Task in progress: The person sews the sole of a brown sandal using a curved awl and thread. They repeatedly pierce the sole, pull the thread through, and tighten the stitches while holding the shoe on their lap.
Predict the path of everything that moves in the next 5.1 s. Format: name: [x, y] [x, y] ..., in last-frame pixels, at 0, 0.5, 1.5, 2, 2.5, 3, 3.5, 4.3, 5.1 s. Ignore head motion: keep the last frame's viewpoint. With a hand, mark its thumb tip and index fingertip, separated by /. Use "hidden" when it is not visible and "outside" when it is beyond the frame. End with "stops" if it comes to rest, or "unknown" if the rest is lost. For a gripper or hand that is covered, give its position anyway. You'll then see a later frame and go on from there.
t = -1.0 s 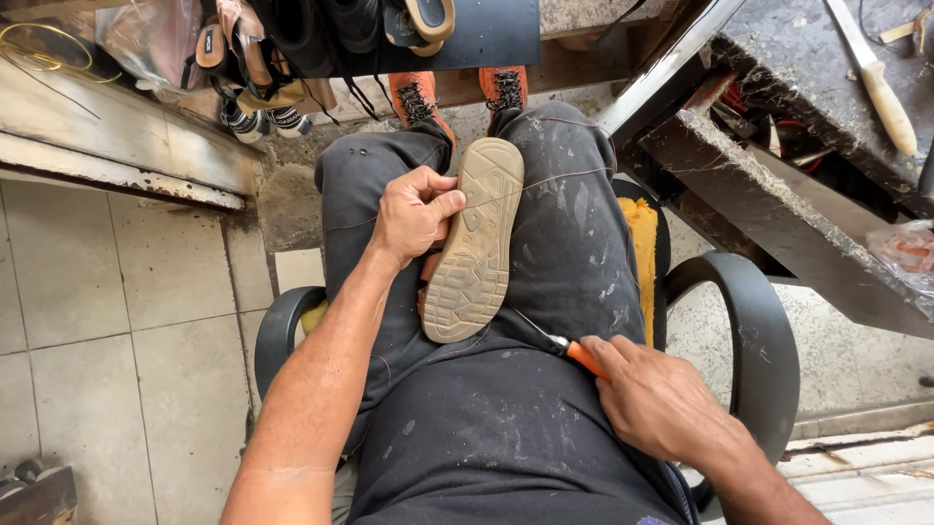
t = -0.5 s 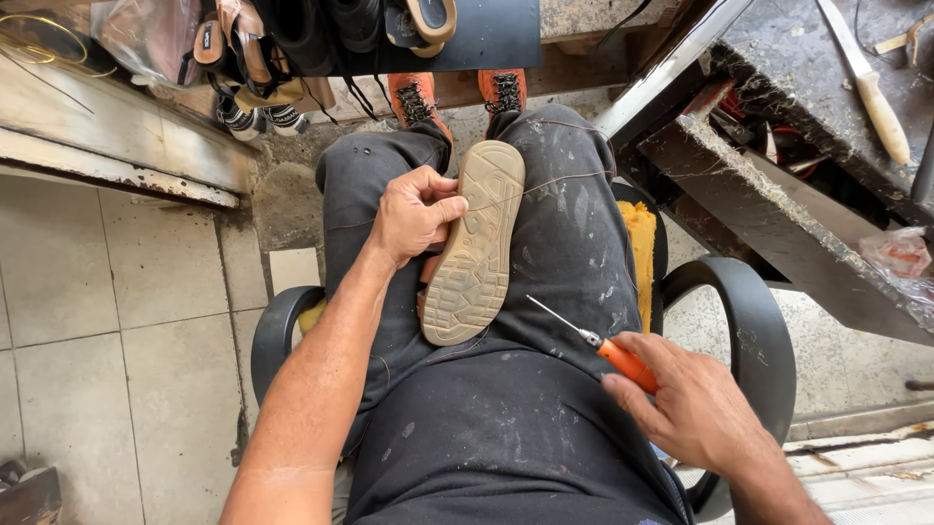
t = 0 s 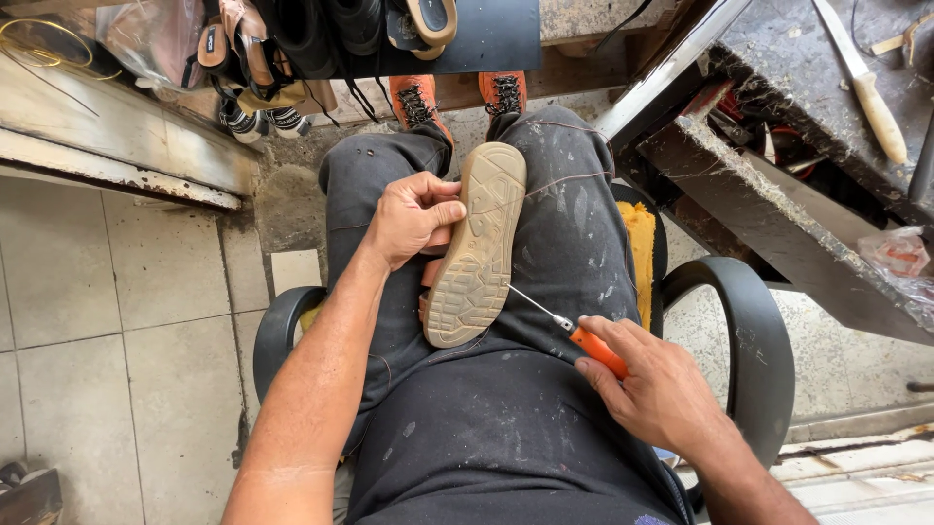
brown sandal with tan sole: [476, 245] [476, 246] [477, 246] [481, 244] [506, 222] [462, 252] stops
orange-handled awl: [576, 334] [554, 301] [519, 297] [516, 297] [537, 263] [512, 311] [513, 308] [511, 307] [503, 293]
left hand: [466, 213]/[459, 197] [469, 230]/[460, 196] [471, 234]/[461, 196] [474, 230]/[463, 192] [484, 212]/[459, 171] [450, 255]/[402, 166] [452, 250]/[412, 169] stops
right hand: [582, 365]/[584, 322] [560, 324]/[553, 288] [515, 321]/[516, 287] [514, 318]/[521, 289] [538, 292]/[528, 261] [517, 333]/[507, 303] [519, 330]/[511, 293] [517, 329]/[510, 293] [508, 321]/[499, 287]

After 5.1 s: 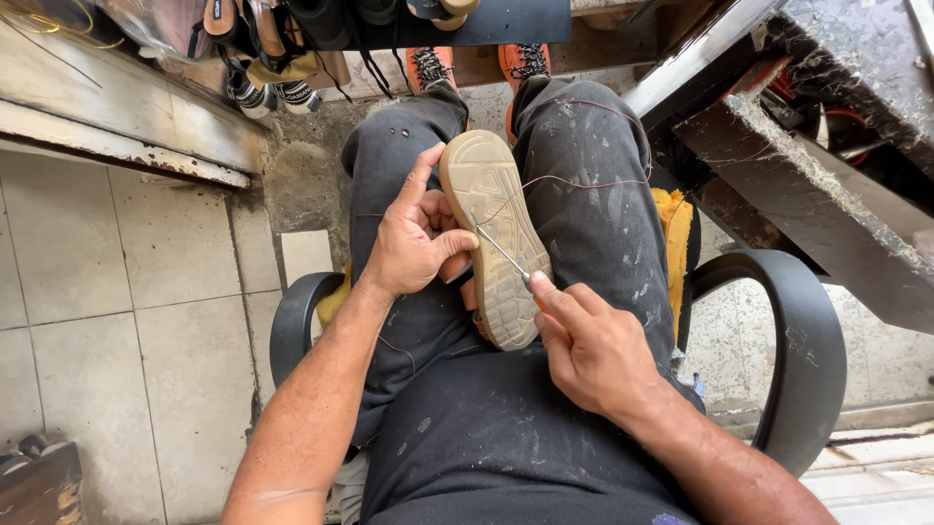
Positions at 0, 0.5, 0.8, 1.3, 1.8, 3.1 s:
orange-handled awl: [534, 287] [535, 301] [527, 305] [526, 304] [542, 302] [539, 295]
right hand: [539, 317]/[531, 280] [542, 329]/[529, 297] [539, 331]/[521, 304] [543, 328]/[518, 303] [547, 331]/[537, 293] [541, 321]/[535, 283]

